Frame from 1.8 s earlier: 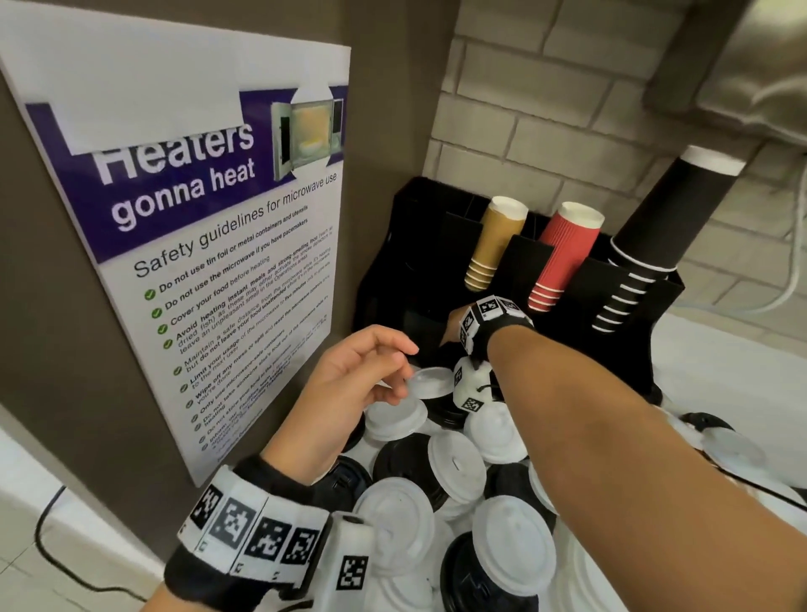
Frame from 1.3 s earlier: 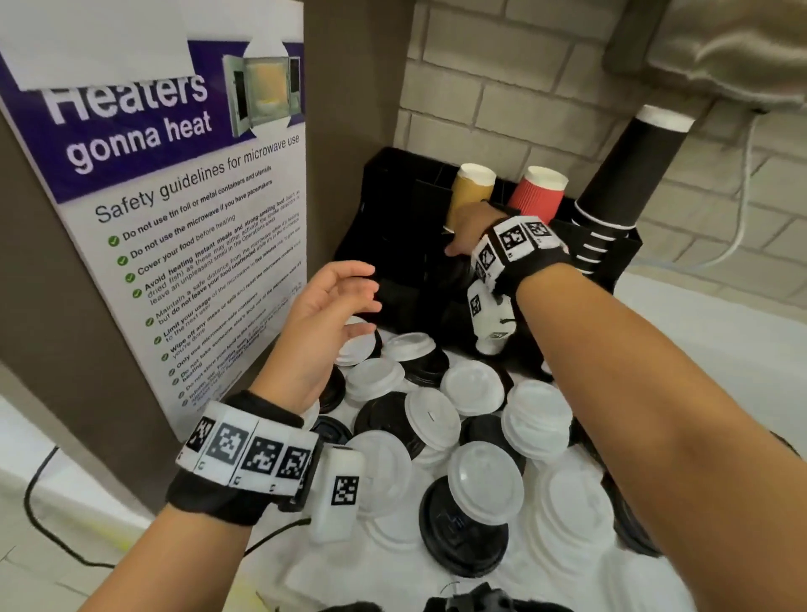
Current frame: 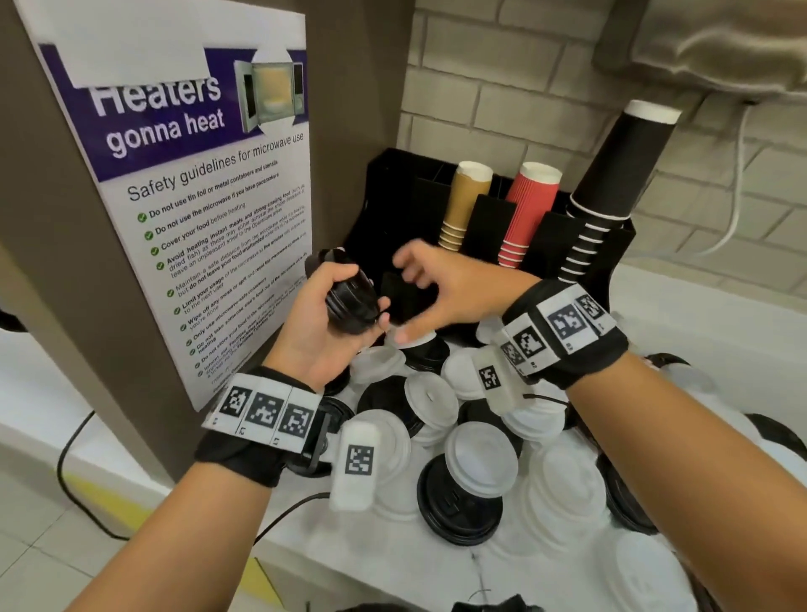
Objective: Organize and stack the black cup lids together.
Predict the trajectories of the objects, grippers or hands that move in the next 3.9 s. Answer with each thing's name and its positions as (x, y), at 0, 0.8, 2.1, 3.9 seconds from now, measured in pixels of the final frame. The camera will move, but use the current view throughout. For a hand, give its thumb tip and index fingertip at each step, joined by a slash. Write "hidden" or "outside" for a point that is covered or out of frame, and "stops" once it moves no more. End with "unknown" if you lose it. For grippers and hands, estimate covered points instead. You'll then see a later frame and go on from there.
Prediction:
stack of black cup lids: (349, 298) (352, 288) (376, 306) (341, 225)
black cup lid: (386, 401) (387, 408) (390, 305) hidden
black cup lid: (330, 419) (330, 419) hidden (371, 415)
left hand: (357, 266)/(371, 269) (365, 257)/(372, 262) (385, 259)/(396, 259) (363, 190)/(355, 188)
right hand: (395, 339)/(388, 269) (413, 439)/(354, 388) (390, 323)/(386, 268) (341, 424)/(325, 363)

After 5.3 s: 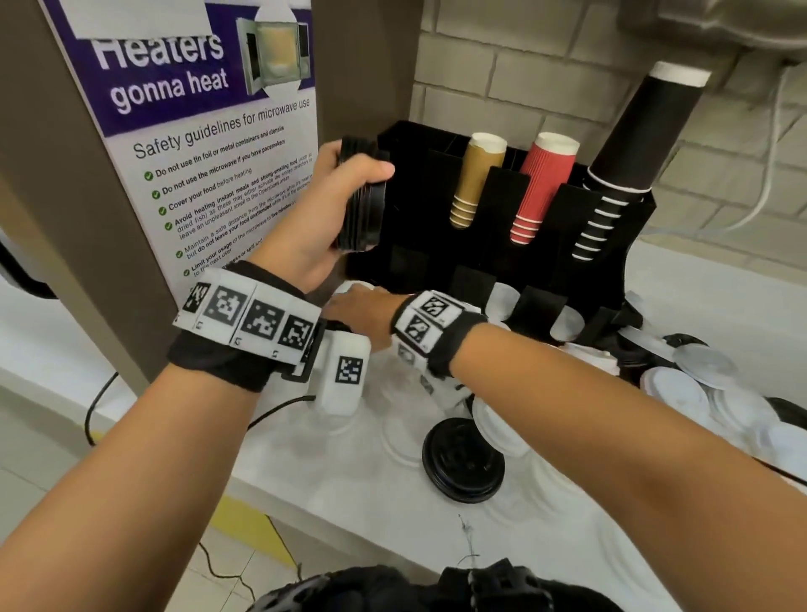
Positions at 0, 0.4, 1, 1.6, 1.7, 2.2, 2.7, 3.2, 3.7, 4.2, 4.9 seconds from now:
stack of black cup lids: (362, 198) (342, 206) (365, 261) (397, 295) (396, 296) (350, 232) (351, 215) (357, 209) (349, 199) (369, 263) (356, 245)
black cup lid: hidden (323, 336) (411, 246) hidden hidden hidden hidden hidden hidden hidden hidden
black cup lid: hidden hidden (357, 313) (357, 313) (357, 313) (357, 313) (349, 305) (349, 299) (357, 293) (415, 293) (374, 353)
left hand: (386, 169)/(377, 156) (363, 179)/(353, 163) (384, 217)/(381, 216) (405, 251)/(411, 250) (406, 253)/(412, 253) (362, 193)/(355, 193) (367, 180)/(358, 179) (371, 173)/(368, 171) (364, 161)/(359, 159) (382, 225)/(379, 228) (365, 210)/(354, 208)
right hand: (346, 359)/(319, 321) (331, 355)/(304, 327) (397, 234)/(403, 224) (413, 305)/(403, 244) (412, 305)/(401, 247) (371, 311)/(371, 301) (372, 301)/(383, 303) (348, 320)/(336, 284) (345, 310)/(348, 277) (428, 284)/(417, 259) (390, 378)/(350, 331)

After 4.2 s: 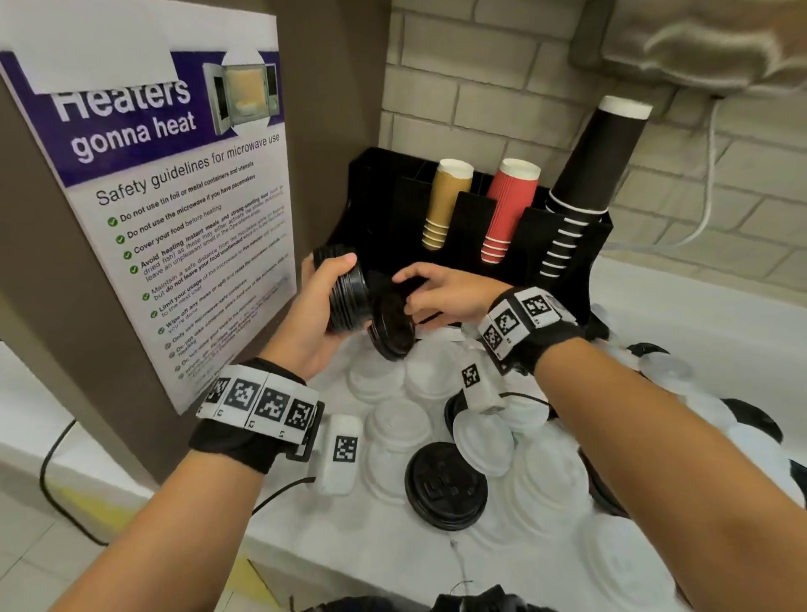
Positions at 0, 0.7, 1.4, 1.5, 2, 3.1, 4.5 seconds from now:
stack of black cup lids: (344, 291) (330, 275) (356, 292) (363, 291) (355, 286) (330, 276) (404, 314)
black cup lid: (391, 326) (352, 386) (381, 283) hidden hidden hidden hidden
black cup lid: hidden hidden (400, 351) (400, 351) (400, 351) (402, 347) (430, 314)
left hand: (356, 254)/(353, 256) (338, 240)/(327, 238) (362, 250)/(365, 247) (367, 249)/(373, 246) (368, 260)/(355, 244) (343, 252)/(330, 238) (426, 293)/(410, 274)
right hand: (404, 309)/(392, 283) (370, 404)/(328, 358) (388, 293)/(375, 248) (386, 301)/(373, 250) (379, 275)/(373, 269) (412, 372)/(401, 325) (422, 346)/(422, 283)

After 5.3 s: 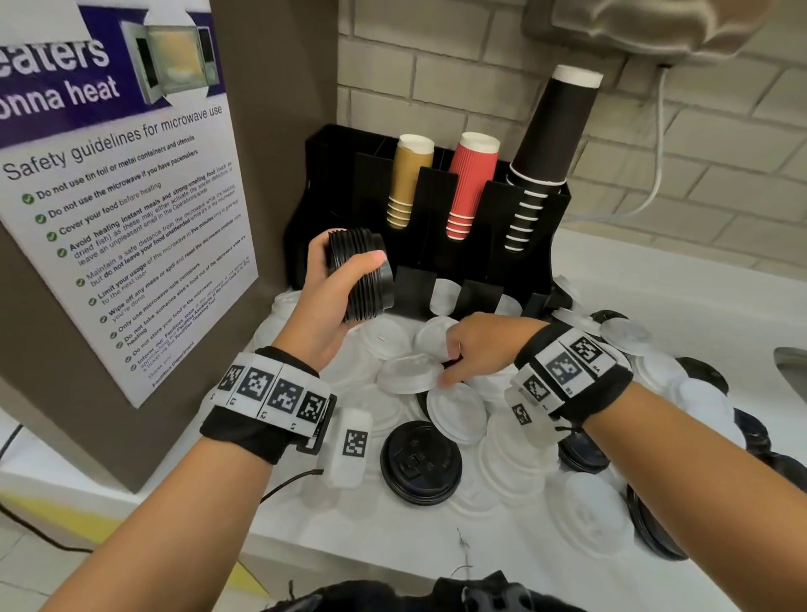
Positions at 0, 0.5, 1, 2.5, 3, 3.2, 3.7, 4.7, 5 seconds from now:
stack of black cup lids: (361, 274) (346, 260) (344, 265) (365, 281) (365, 276) (376, 293) (402, 301) (360, 264) (351, 265)
black cup lid: (421, 463) (421, 463) (421, 463) (421, 463) (416, 432) (441, 335) (438, 301) hidden hidden
white cup lid: (455, 411) (405, 335) (385, 356) stops
left hand: (376, 257)/(356, 231) (360, 239)/(340, 219) (358, 244)/(340, 223) (385, 266)/(363, 244) (383, 260)/(362, 235) (394, 278)/(380, 254) (420, 288)/(411, 265) (375, 255)/(360, 228) (366, 254)/(347, 229)
right hand: (438, 384)/(456, 359) (407, 363)/(388, 306) (450, 424)/(432, 365) (405, 400)/(400, 348) (421, 464)/(394, 397) (436, 356)/(430, 301) (442, 322)/(432, 265) (472, 324)/(453, 302) (445, 325)/(441, 298)

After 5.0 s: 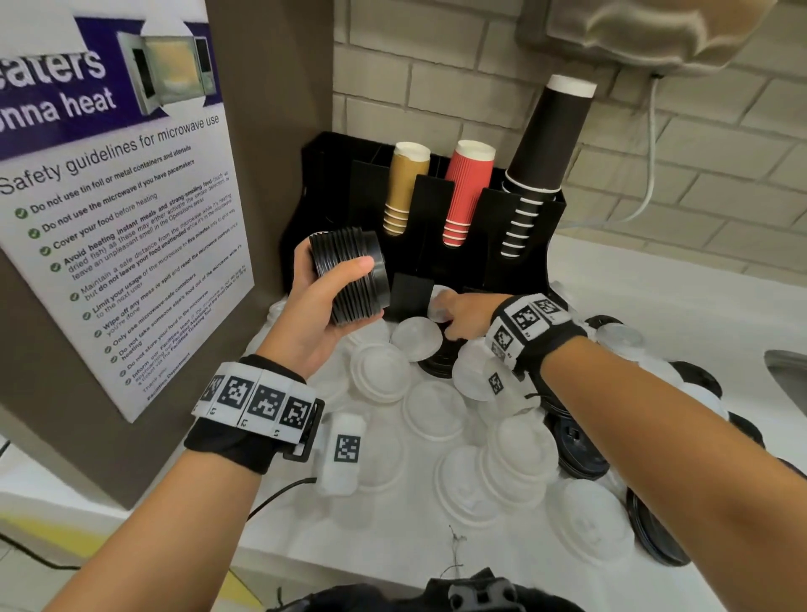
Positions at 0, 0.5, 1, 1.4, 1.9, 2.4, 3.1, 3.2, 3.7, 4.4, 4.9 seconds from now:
stack of black cup lids: (351, 275) (344, 275) (355, 275) (397, 300) (438, 306) (431, 289) (414, 298) (423, 304) (476, 322) (502, 331) (485, 329)
black cup lid: (440, 357) (436, 359) (435, 316) (463, 274) (482, 306) hidden hidden hidden hidden hidden hidden
black cup lid: hidden hidden hidden (504, 366) (504, 366) (504, 368) (489, 325) (486, 308) (504, 323) hidden hidden
left hand: (366, 265)/(346, 238) (361, 265)/(341, 239) (372, 265)/(351, 238) (416, 289)/(399, 263) (456, 296)/(437, 267) (449, 284)/(429, 252) (432, 291)/(414, 262) (442, 296)/(423, 269) (496, 316)/(471, 285) (503, 309)/(510, 303) (472, 302)/(490, 301)
right hand: (444, 333)/(439, 305) (436, 363)/(434, 323) (431, 340)/(436, 290) (455, 269)/(451, 256) (469, 314)/(462, 269) (503, 365)/(493, 334) (497, 348)/(484, 301) (495, 332)/(489, 286) (510, 342)/(501, 286) (517, 314)/(513, 288) (546, 418)/(551, 370)

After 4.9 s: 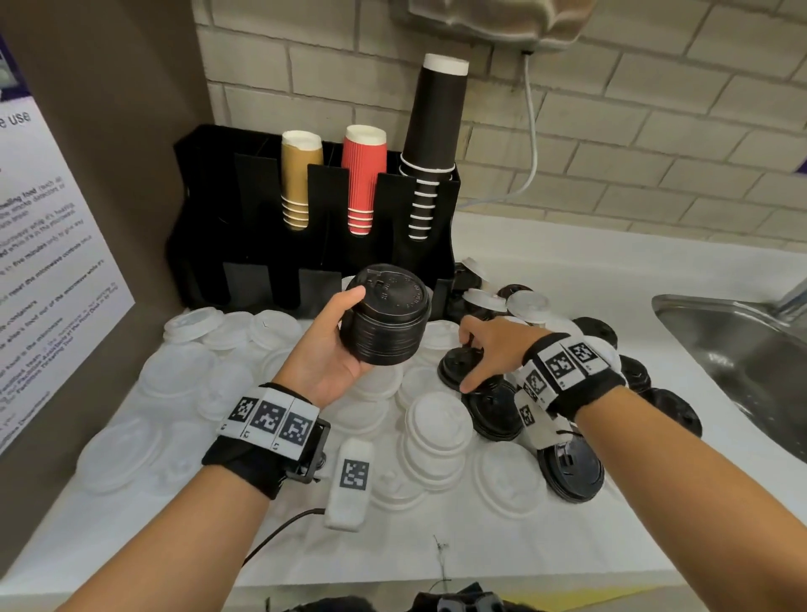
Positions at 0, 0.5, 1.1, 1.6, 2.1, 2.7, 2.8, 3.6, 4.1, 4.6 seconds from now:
stack of black cup lids: (385, 315) (399, 334) (414, 332) (413, 320) (422, 323) (436, 344) (437, 346) (463, 359) (454, 339) (450, 332)
black cup lid: (462, 368) (427, 301) (428, 308) hidden hidden hidden hidden hidden hidden hidden
black cup lid: (494, 409) (494, 409) (494, 409) (495, 407) (494, 363) (461, 323) (462, 325) hidden hidden hidden
left hand: (365, 290)/(389, 286) (384, 302)/(406, 295) (390, 301)/(412, 293) (391, 293)/(412, 288) (401, 297)/(421, 291) (423, 324)/(429, 303) (423, 327)/(430, 305) (442, 332)/(462, 318) (455, 304)/(465, 312) (443, 298)/(453, 303)
right hand: (460, 391)/(463, 344) (437, 317)/(417, 266) (430, 322)/(407, 277) (484, 412)/(485, 368) (491, 384)/(482, 336) (455, 335)/(452, 283) (457, 338)/(453, 287) (472, 350)/(471, 300) (464, 352)/(446, 276) (460, 336)/(444, 261)

